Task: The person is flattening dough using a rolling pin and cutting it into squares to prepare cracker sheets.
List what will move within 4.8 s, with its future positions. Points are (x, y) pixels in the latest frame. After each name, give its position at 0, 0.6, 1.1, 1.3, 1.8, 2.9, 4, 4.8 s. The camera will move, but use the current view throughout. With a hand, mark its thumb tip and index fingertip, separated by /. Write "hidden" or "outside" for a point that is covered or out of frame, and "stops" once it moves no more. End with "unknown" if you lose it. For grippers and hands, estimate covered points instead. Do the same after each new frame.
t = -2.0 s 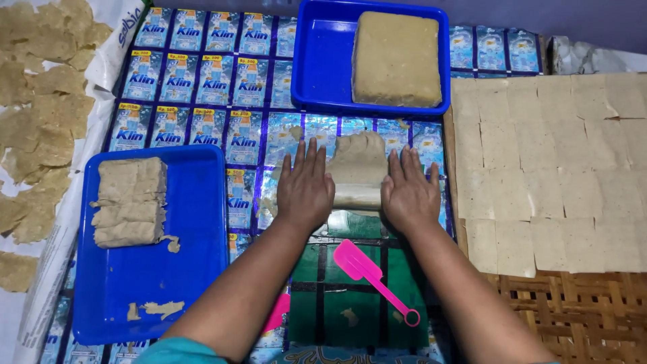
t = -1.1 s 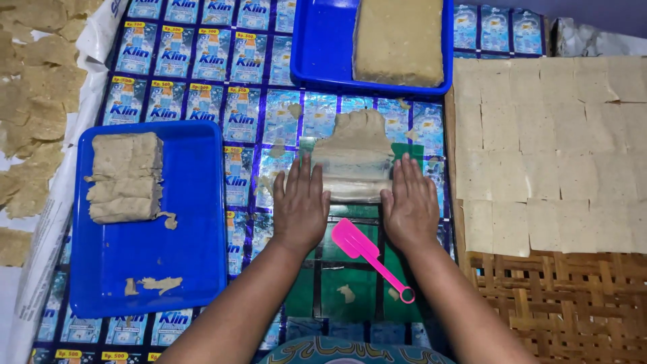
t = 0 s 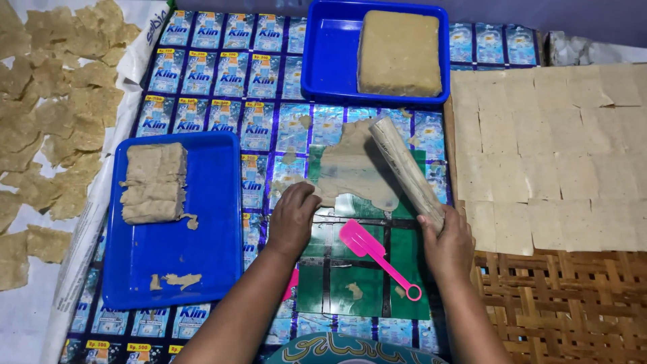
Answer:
pale pipe rolling pin: (409, 176) (452, 166) (431, 166) (403, 165) (364, 179) (360, 183) (356, 176) (356, 207)
flattened lump of dough: (356, 170) (362, 171) (365, 168) (369, 177) (364, 156) (360, 164) (357, 167) (358, 174)
left hand: (321, 205)/(317, 202) (314, 179)/(321, 177) (375, 176)/(372, 170) (354, 166)/(358, 157) (340, 160)/(337, 136) (324, 158)/(321, 127) (323, 140)/(313, 117) (327, 208)/(314, 182)
right hand: (419, 220)/(441, 209) (447, 211)/(459, 208) (434, 213)/(454, 204) (420, 210)/(443, 192) (388, 185)/(408, 161) (384, 159)/(393, 134) (384, 140)/(390, 115) (387, 204)/(401, 176)

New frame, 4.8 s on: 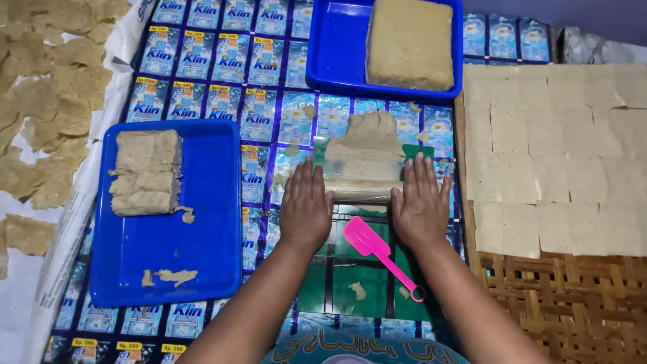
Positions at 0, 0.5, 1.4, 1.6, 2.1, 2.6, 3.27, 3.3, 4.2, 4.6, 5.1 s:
pale pipe rolling pin: (362, 192) (355, 159) (354, 167) (363, 164) (363, 180) (359, 206) (294, 159) (296, 161) (296, 154) stops
pink plastic spatula: (381, 255) (381, 255) (381, 255) (381, 255) (381, 255) (381, 255) (384, 244) (387, 245) (399, 208) (402, 175) (360, 221)
flattened lump of dough: (366, 159) (362, 159) (361, 143) (366, 146) (366, 142) (368, 158) stops
left hand: (332, 193)/(320, 166) (321, 126)/(310, 103) (319, 157)/(310, 132) (325, 140)/(313, 117) (326, 162)/(319, 136) (331, 220)/(319, 188) (300, 211)/(275, 190) (301, 211)/(277, 190) (302, 209)/(292, 186) stops
right hand: (393, 189)/(408, 162) (384, 129)/(392, 100) (379, 162)/(399, 132) (395, 134)/(409, 122) (397, 164)/(411, 140) (390, 215)/(409, 180) (388, 258)/(392, 254) (388, 257)/(394, 256) (398, 213)/(404, 215) (401, 175)/(408, 177) (358, 222)/(368, 218)

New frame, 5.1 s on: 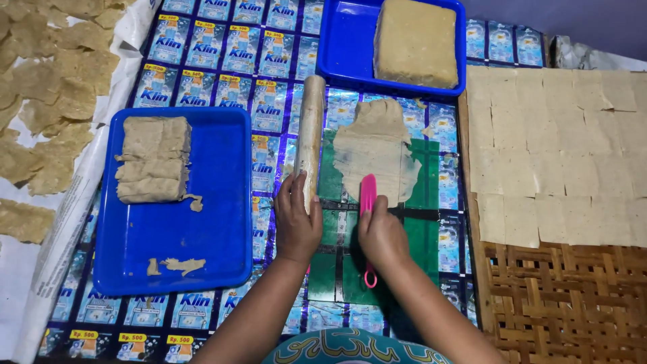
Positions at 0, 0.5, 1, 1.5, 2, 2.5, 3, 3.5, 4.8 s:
pink plastic spatula: (368, 212) (352, 214) (357, 175) (389, 156) (462, 155) (440, 149) (405, 141) (422, 149) (393, 179)
right hand: (365, 214)/(373, 210) (349, 216)/(356, 211) (354, 173)/(362, 171) (381, 157)/(388, 156) (453, 155)/(452, 156) (433, 152)/(434, 152) (395, 144)/(399, 145) (411, 151)/(412, 151) (381, 185)/(384, 185)

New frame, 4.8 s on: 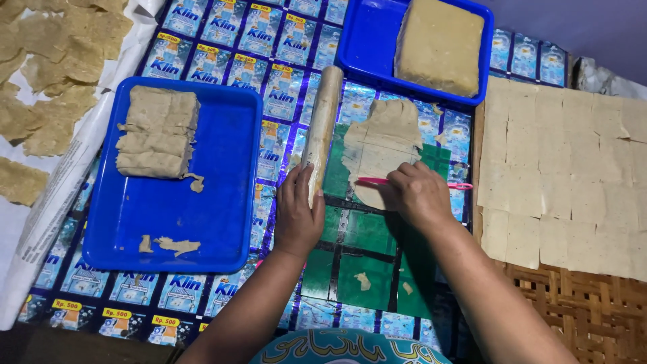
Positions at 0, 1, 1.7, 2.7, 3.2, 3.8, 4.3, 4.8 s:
pale pipe rolling pin: (320, 134) (322, 141) (323, 143) (320, 148) stops
pink plastic spatula: (402, 183) (466, 175) (439, 215) (450, 221) (460, 227) (426, 218) (400, 198) (433, 213)
left hand: (319, 192)/(312, 166) (319, 198)/(312, 173) (317, 199)/(312, 175) (319, 206)/(319, 183) (319, 207)/(319, 185) (325, 211)/(320, 187) (370, 153)/(383, 167) (378, 156)/(386, 165)
right hand: (391, 188)/(394, 189) (452, 170)/(441, 171) (431, 212)/(432, 221) (444, 239)/(457, 230) (448, 245)/(466, 229) (426, 225)/(425, 220) (399, 224)/(401, 194) (428, 224)/(426, 216)

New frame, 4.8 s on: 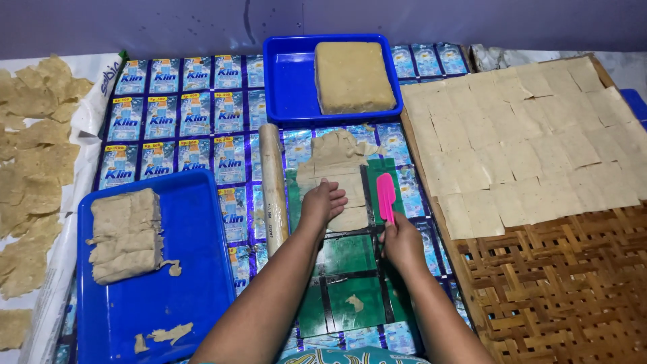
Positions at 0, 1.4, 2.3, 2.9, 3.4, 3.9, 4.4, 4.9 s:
pink plastic spatula: (389, 212) (360, 209) (367, 209) (359, 214) stops
cut rectangular dough sheet: (344, 190) (340, 188) (319, 192) (408, 257) (479, 248) (461, 254) (468, 257) (467, 263)
left hand: (324, 179)/(337, 185) (330, 176)/(337, 179) (317, 177)/(316, 175) (380, 241)/(383, 238) (458, 231)/(462, 212) (451, 234)/(457, 210) (449, 234)/(456, 218) (360, 254)/(364, 238)
right hand: (387, 224)/(385, 217) (360, 220)/(357, 227) (365, 213)/(364, 207) (444, 254)/(430, 247) (500, 273)/(499, 262) (468, 277)/(465, 273) (480, 287)/(479, 286) (406, 271)/(401, 261)

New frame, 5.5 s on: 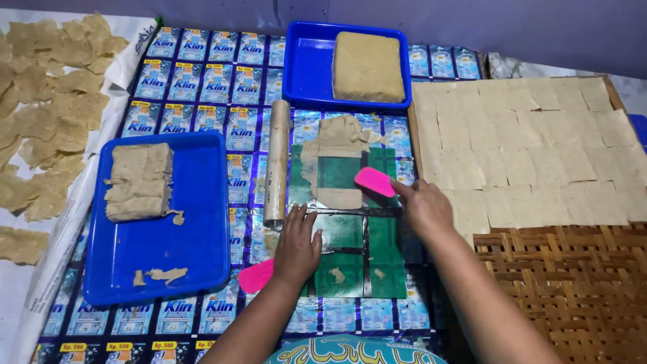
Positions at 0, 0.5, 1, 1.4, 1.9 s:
pink plastic spatula: (394, 189) (387, 196) (371, 160) (366, 199) (333, 168)
left hand: (319, 231)/(316, 214) (318, 230)/(315, 213) (317, 228)/(315, 211) (315, 228)/(309, 204) (315, 226)/(309, 202)
right hand: (402, 204)/(392, 190) (388, 196)/(377, 195) (376, 165)/(366, 159) (379, 199)/(363, 195) (341, 178)/(335, 164)

